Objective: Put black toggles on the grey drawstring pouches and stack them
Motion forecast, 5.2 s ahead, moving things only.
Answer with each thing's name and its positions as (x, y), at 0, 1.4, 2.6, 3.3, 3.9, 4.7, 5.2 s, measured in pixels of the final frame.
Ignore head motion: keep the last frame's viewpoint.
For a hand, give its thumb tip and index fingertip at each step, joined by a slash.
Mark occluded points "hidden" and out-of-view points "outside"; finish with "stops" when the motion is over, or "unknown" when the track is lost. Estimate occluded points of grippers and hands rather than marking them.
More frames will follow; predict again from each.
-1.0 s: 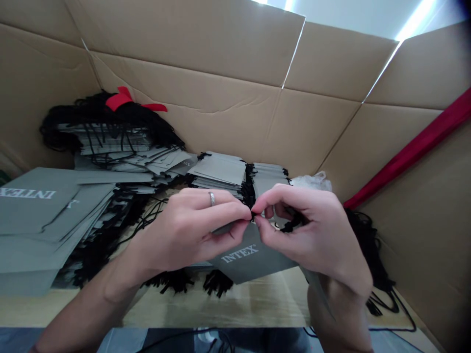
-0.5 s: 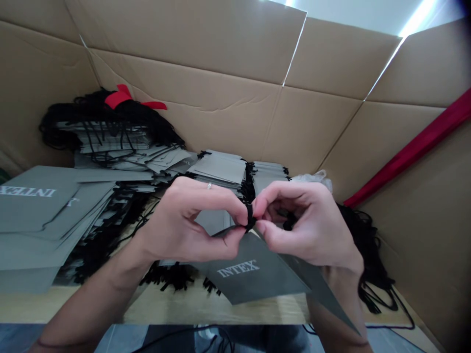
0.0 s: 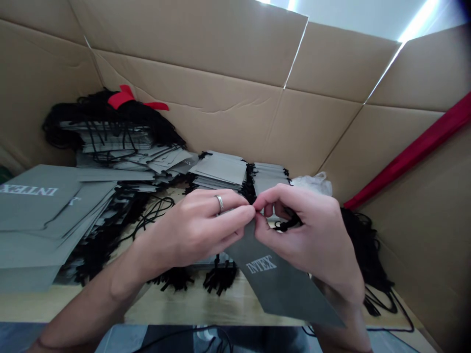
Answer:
grey INTEX drawstring pouch: (271, 270) (270, 274) (276, 277) (263, 284) (231, 270) (223, 261) (224, 256)
grey INTEX drawstring pouch: hidden hidden hidden (291, 261) (303, 260) (289, 268) (284, 261)
left hand: (243, 220)/(247, 223) (242, 216)/(255, 214) (250, 209)/(251, 213) (260, 215)/(265, 196) (255, 215)/(258, 216) (251, 213)/(249, 220) (243, 205)/(249, 211)
right hand: (263, 214)/(258, 214) (264, 205)/(266, 201) (264, 204)/(264, 202) (269, 198)/(273, 198) (268, 206)/(269, 206) (253, 223)/(261, 219) (249, 220)/(255, 210)

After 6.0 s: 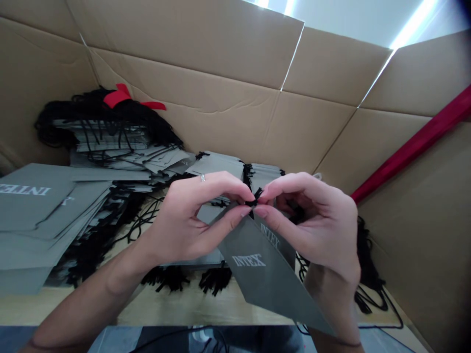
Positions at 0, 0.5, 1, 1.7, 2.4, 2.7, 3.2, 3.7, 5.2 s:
grey INTEX drawstring pouch: (259, 265) (261, 271) (260, 275) (266, 283) (217, 263) (189, 297) (221, 275) (239, 277) (231, 304)
grey INTEX drawstring pouch: (280, 243) (280, 250) (280, 257) (281, 261) (283, 266) (266, 271) (270, 268) (285, 262) (277, 278)
left hand: (245, 213)/(258, 207) (245, 214)/(253, 212) (242, 220)/(244, 225) (254, 220)/(259, 216) (229, 215)/(243, 232) (236, 222)/(236, 233) (236, 214)/(239, 238) (235, 215)/(244, 218) (228, 228)/(217, 249)
right hand: (256, 208)/(263, 204) (265, 209)/(263, 210) (262, 215)/(259, 215) (265, 206)/(266, 205) (253, 226)/(259, 224) (247, 228)/(252, 222) (248, 228)/(255, 226) (245, 221)/(252, 216) (245, 255)/(255, 223)

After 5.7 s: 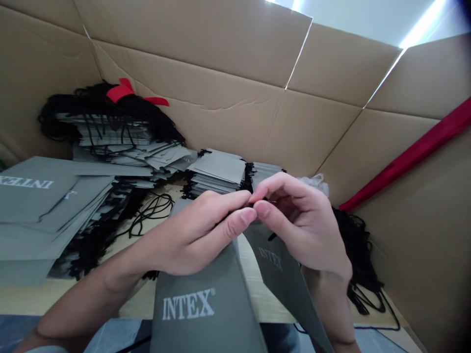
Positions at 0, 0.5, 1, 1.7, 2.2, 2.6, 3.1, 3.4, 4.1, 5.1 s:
grey INTEX drawstring pouch: (202, 306) (207, 299) (215, 293) (197, 297) (198, 295) (198, 295) (202, 296) (194, 301) stops
grey INTEX drawstring pouch: (283, 273) (272, 275) (278, 272) (254, 251) (254, 258) (255, 259) (255, 256) (251, 252) stops
left hand: (252, 216)/(243, 233) (259, 205)/(251, 224) (261, 222)/(251, 226) (252, 200)/(235, 224) (251, 199)/(246, 222) (251, 201)/(245, 223) (253, 209)/(245, 226) (256, 214)/(238, 233) (257, 230)/(244, 236) (255, 230)/(242, 240)
right hand: (246, 213)/(253, 205) (275, 213)/(296, 195) (271, 201)/(288, 198) (255, 214)/(265, 204) (256, 215)/(265, 210) (254, 219)/(265, 212) (253, 221)/(264, 207) (257, 220)/(257, 202) (259, 223)/(257, 212) (262, 226)/(267, 215)

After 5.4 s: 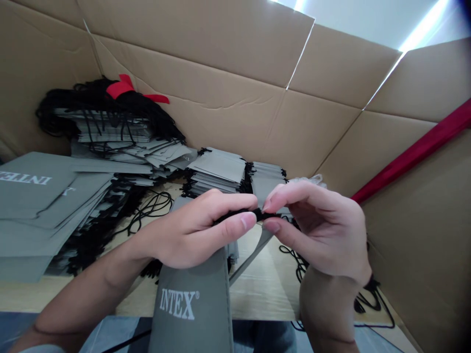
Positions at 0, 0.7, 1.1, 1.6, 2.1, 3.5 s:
grey INTEX drawstring pouch: (193, 299) (196, 300) (193, 301) (205, 291) (218, 274) (217, 281)
grey INTEX drawstring pouch: (252, 253) (252, 256) (249, 256) (265, 241) (292, 266) (280, 262)
left hand: (259, 222)/(233, 237) (257, 223)/(230, 241) (257, 230)/(254, 244) (255, 204)/(245, 220) (254, 211)/(250, 228) (253, 210)/(260, 211)
right hand: (261, 225)/(268, 215) (260, 228)/(264, 211) (253, 233)/(253, 215) (269, 205)/(267, 203) (256, 208)/(266, 221) (252, 205)/(262, 200)

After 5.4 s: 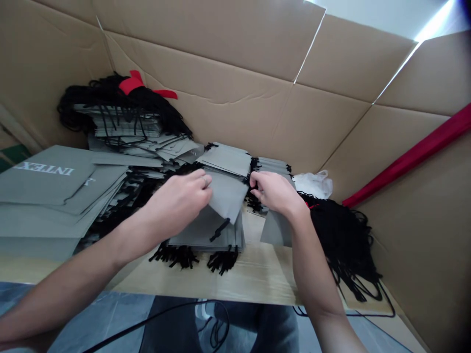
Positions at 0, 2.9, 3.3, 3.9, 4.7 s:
grey INTEX drawstring pouch: (224, 196) (214, 224) (214, 224) hidden hidden
grey INTEX drawstring pouch: (275, 228) hidden (281, 211) (285, 242) (293, 248)
grey drawstring pouch: hidden hidden (268, 190) (238, 230) (247, 221)
left hand: (196, 196)/(202, 205) (252, 181)/(249, 187) (255, 177)/(243, 197) (252, 198)/(249, 211) (258, 185)/(255, 202)

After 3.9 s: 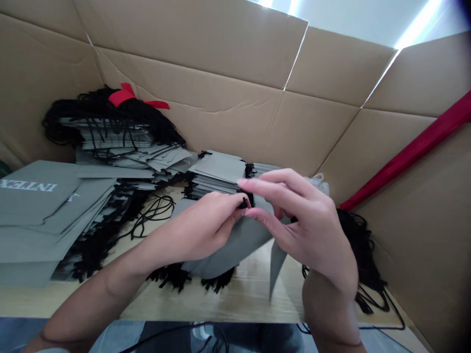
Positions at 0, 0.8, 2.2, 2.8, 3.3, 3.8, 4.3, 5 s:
grey INTEX drawstring pouch: (278, 261) (288, 268) (310, 279) (308, 277) (311, 285) (307, 280) (296, 280) (295, 276)
grey drawstring pouch: (230, 247) (237, 237) (228, 260) (223, 263) (235, 254) (228, 258) (230, 264) (234, 255)
left hand: (244, 210)/(242, 223) (248, 197)/(247, 214) (243, 218)/(246, 226) (242, 222)/(245, 228) (241, 214)/(248, 224) (238, 218)/(243, 227) (238, 214)/(245, 225) (239, 211)/(242, 218)
right hand: (252, 206)/(243, 194) (259, 200)/(260, 202) (262, 223)/(258, 224) (263, 226)/(259, 224) (264, 216)/(257, 219) (264, 219)/(257, 222) (259, 214)/(255, 218) (259, 213)/(255, 215)

